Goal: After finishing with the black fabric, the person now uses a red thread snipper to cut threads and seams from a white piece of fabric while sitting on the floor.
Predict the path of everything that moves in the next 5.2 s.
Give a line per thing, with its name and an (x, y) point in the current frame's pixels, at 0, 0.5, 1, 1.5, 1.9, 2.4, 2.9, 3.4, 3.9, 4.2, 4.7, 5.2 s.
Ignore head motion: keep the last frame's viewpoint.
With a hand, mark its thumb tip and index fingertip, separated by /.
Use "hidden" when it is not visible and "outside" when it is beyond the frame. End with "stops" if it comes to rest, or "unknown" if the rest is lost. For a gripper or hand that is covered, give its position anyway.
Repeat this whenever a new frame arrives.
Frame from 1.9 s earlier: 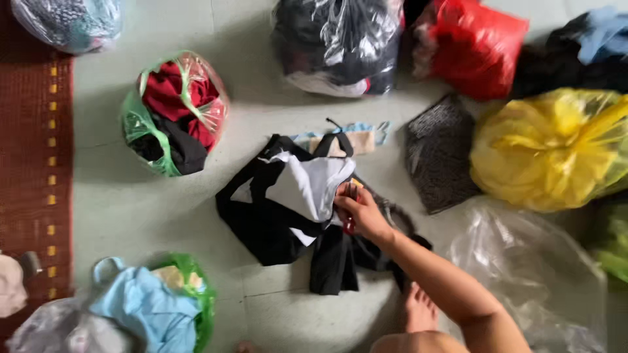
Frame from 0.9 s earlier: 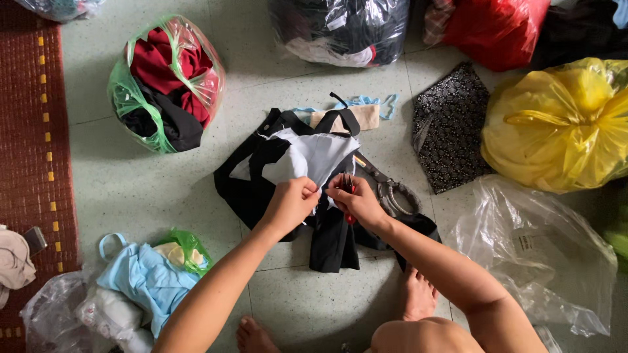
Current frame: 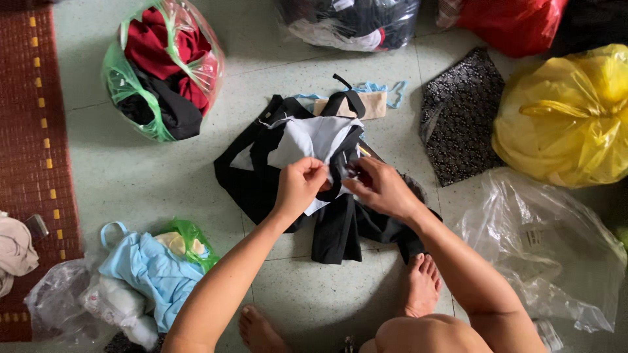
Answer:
red thread snipper: (357, 174) (362, 182) (349, 184) (349, 187) (354, 190) (359, 192) (362, 193) (356, 188) (348, 189) (349, 190) (360, 190) (371, 189)
left hand: (328, 170)/(329, 171) (330, 179)/(331, 181) (331, 179)/(331, 180) (334, 180)/(332, 182) (334, 183)/(331, 188) (332, 184)/(332, 189) (334, 187)/(335, 190) (332, 184)/(331, 188) (334, 183)/(333, 186) (335, 184)/(333, 186) (337, 188)/(334, 193) (329, 185)/(329, 187)
right hand: (345, 183)/(350, 174) (354, 190)/(356, 177) (347, 191)/(352, 178) (349, 193)/(356, 184) (352, 201)/(355, 192) (350, 198)/(355, 189) (342, 185)/(346, 187) (353, 194)/(357, 178) (348, 197)/(354, 184) (351, 198)/(355, 187) (352, 202)/(356, 198) (350, 191)/(354, 187)

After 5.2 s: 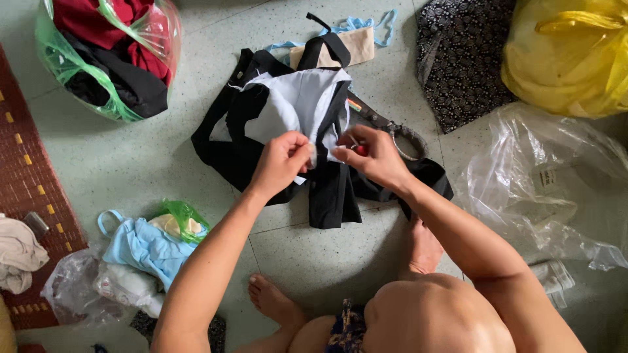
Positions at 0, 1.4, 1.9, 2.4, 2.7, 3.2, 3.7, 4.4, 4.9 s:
red thread snipper: (359, 148) (353, 163) (357, 157) (348, 153) (346, 168) (336, 127) (347, 127) (364, 110) (364, 120)
black garment piece with white lining: (294, 114) (296, 121) (299, 121) (293, 124) (287, 127) (289, 117) (293, 117) (295, 171) (301, 145)
left hand: (312, 149)/(312, 151) (333, 181)/(319, 159) (348, 199)/(343, 192) (303, 150)/(298, 150) (281, 158)/(278, 158) (289, 146)/(287, 141) (322, 150)/(328, 153) (274, 173)/(265, 140) (257, 134)/(262, 149)
right hand: (336, 153)/(340, 147) (336, 152)/(336, 153) (334, 145)/(340, 154) (322, 152)/(327, 154) (339, 185)/(339, 169) (329, 141)/(325, 102) (340, 132)/(332, 123) (339, 127)/(326, 99) (335, 126)/(342, 120)

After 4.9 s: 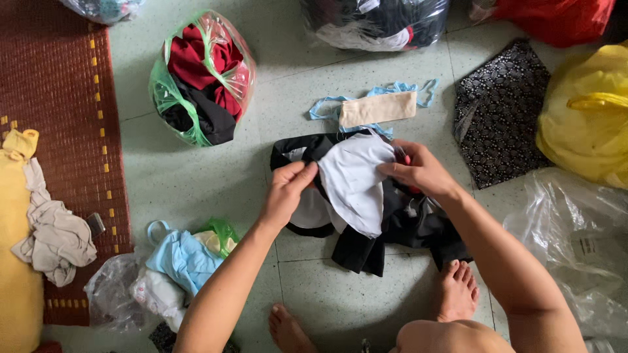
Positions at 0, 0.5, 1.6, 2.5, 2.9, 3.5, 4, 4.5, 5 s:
red thread snipper: (407, 167) (370, 203) (396, 184) (389, 177) (367, 171) (361, 196) (404, 180) (400, 194) (394, 209)
black garment piece with white lining: (348, 181) (342, 174) (347, 170) (346, 172) (346, 181) (344, 193) (347, 185) (340, 185) (335, 180)
left hand: (312, 168)/(314, 181) (306, 162)/(310, 174) (321, 171)/(319, 171) (332, 186)/(321, 186) (331, 199)/(326, 186) (335, 210)/(323, 205) (326, 193)/(328, 194) (336, 187)/(335, 186) (330, 178)/(327, 174)
right hand: (381, 168)/(387, 164) (354, 208)/(361, 192) (377, 181)/(373, 176) (362, 177)/(364, 178) (345, 187)/(346, 172) (346, 215)/(343, 201) (358, 202)/(360, 198) (352, 210)/(344, 198) (357, 228)/(348, 208)

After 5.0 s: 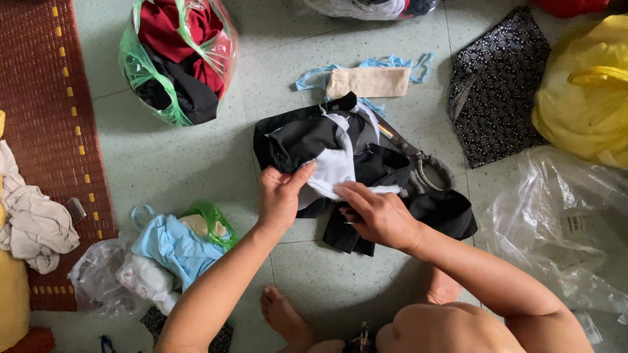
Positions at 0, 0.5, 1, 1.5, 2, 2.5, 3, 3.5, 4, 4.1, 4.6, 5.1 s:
red thread snipper: (386, 191) (380, 206) (375, 169) (382, 112) (372, 176) (370, 185) (372, 184) (379, 170) (383, 163) (383, 169) (392, 159) (379, 170)
black garment piece with white lining: (324, 162) (330, 161) (336, 160) (345, 172) (340, 161) (338, 161) (335, 161) (339, 159) (340, 170) stops
left hand: (319, 160)/(316, 155) (330, 175)/(324, 169) (321, 172)/(320, 162) (321, 182)/(332, 178) (320, 174)/(324, 177) (323, 176)/(323, 171) (320, 168)/(327, 156) (361, 193)/(337, 178) (322, 167)/(333, 159) (337, 172)/(336, 159) (326, 157)/(335, 151) (340, 173)/(340, 164)
right hand: (348, 212)/(338, 191) (351, 208)/(352, 206) (360, 179)/(359, 176) (380, 117)/(378, 94) (352, 171)/(349, 167) (344, 180)/(347, 175) (355, 181)/(353, 171) (355, 169)/(357, 162) (354, 175)/(358, 168) (352, 173)/(356, 170) (355, 176)/(360, 167) (351, 164)/(352, 161)

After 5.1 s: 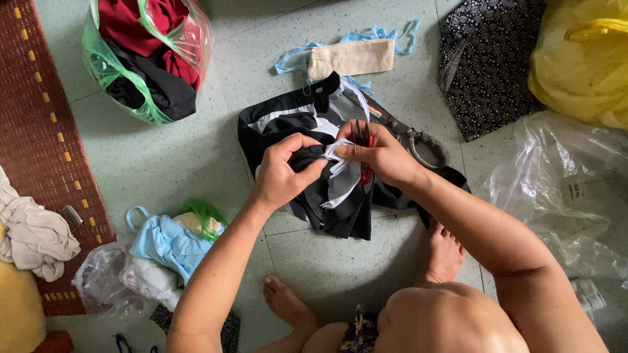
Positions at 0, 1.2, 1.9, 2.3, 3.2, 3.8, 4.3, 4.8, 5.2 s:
red thread snipper: (365, 152) (357, 141) (376, 133) (344, 161) (341, 158) (340, 158) (338, 158) (341, 158) (345, 159)
black garment piece with white lining: (326, 157) (325, 153) (328, 149) (327, 141) (329, 140) (329, 140) (329, 140) (331, 141) (333, 143)
left hand: (323, 160)/(321, 150) (323, 162)/(315, 169) (324, 152)/(323, 150) (324, 150)/(324, 148) (326, 150)/(330, 146) (328, 150)/(332, 147) (326, 154)/(328, 151) (330, 153)/(332, 153) (330, 154)/(332, 154)
right hand: (335, 148)/(336, 144) (331, 147)/(339, 148) (357, 144)/(371, 124) (341, 173)/(339, 156) (340, 167)/(341, 154) (340, 167)/(343, 155) (339, 165)/(339, 155) (340, 166)/(342, 155) (341, 168)/(344, 157)

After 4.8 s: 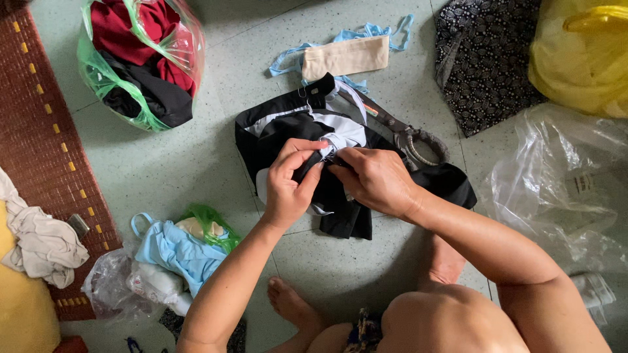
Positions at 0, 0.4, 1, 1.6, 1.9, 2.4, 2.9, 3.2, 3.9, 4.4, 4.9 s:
red thread snipper: (336, 162) (340, 162) (345, 173) (343, 161) (354, 144) (355, 135) (354, 130) (338, 171) (336, 164) stops
black garment piece with white lining: (324, 145) (327, 147) (319, 149) (320, 151) (322, 158) (326, 157) (323, 155) (319, 147) stops
left hand: (323, 158)/(325, 157) (323, 159)/(325, 159) (311, 149)/(320, 155) (317, 151)/(317, 157) (323, 160)/(318, 164) (328, 171)/(322, 173) (318, 165)/(317, 161) (315, 158)/(312, 157) (318, 159)/(317, 157) (321, 161)/(320, 161) (321, 164)/(319, 165)
right hand: (335, 169)/(336, 158) (336, 172)/(339, 160) (338, 179)/(330, 162) (329, 161)/(327, 141) (323, 161)/(321, 142) (327, 143)/(329, 138) (332, 142)/(342, 123) (335, 180)/(336, 162) (337, 171)/(339, 158) stops

